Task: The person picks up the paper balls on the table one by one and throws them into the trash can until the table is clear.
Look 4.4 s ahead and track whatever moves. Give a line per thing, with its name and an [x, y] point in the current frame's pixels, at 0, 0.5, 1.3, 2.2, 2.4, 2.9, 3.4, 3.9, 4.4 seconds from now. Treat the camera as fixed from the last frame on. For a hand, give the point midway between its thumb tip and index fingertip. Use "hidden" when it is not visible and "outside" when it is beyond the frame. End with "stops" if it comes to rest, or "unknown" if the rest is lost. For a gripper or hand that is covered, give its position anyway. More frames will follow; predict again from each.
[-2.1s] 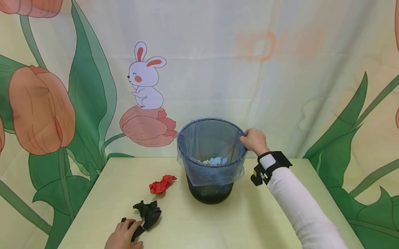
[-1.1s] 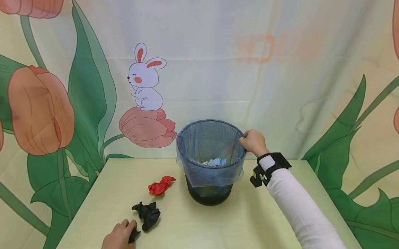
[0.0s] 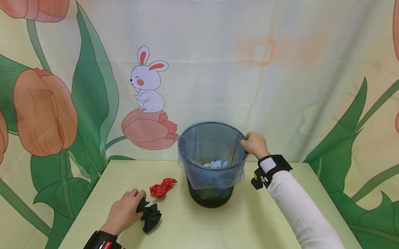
black paper ball: [142, 205] [153, 187] [162, 164] [171, 142] [176, 139] [189, 138] [203, 136] [211, 141] [215, 142]
left hand: [147, 197] [157, 182] [163, 161] [171, 140] [175, 139] [188, 137] [199, 136] [206, 139] [210, 140]

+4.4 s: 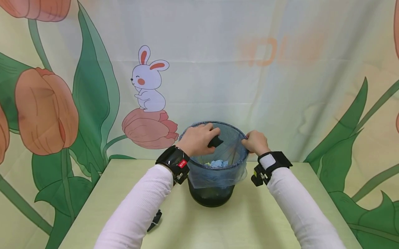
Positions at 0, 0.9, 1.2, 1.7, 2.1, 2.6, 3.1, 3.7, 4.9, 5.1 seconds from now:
black paper ball: [215, 142] [205, 159] stops
left hand: [210, 139] [199, 144] [192, 147] [180, 155] [175, 170] [168, 187] [163, 197] [160, 206] [157, 207] [157, 205]

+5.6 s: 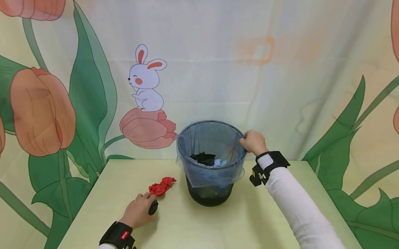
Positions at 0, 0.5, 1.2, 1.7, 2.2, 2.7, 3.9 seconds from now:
black paper ball: [153, 207] [156, 194] [157, 175] [159, 165] [162, 155] [165, 146] [189, 137]
left hand: [157, 198] [161, 186] [161, 170] [161, 162] [164, 152] [167, 144] [189, 135]

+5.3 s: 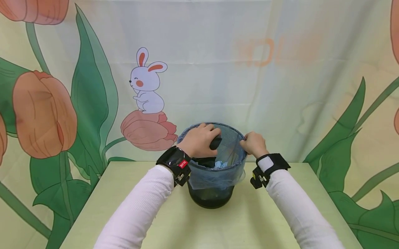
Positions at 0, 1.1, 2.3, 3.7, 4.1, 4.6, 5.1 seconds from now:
black paper ball: [215, 143] [212, 149] [206, 157] stops
left hand: [212, 142] [211, 146] [171, 148] [171, 175] [169, 183] [168, 191] [167, 194]

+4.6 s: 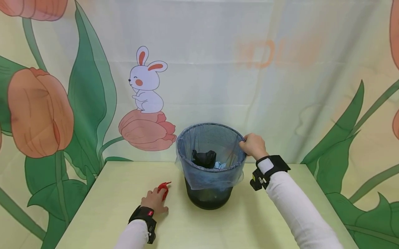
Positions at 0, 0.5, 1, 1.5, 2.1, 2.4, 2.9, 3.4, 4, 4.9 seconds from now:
red paper ball: [163, 190] [165, 196] [165, 196] [163, 191] [160, 177] [160, 169] [159, 160] [160, 149] [163, 139] [193, 137]
left hand: [166, 192] [165, 195] [164, 192] [162, 187] [158, 176] [157, 169] [156, 160] [156, 151] [161, 141] [184, 139]

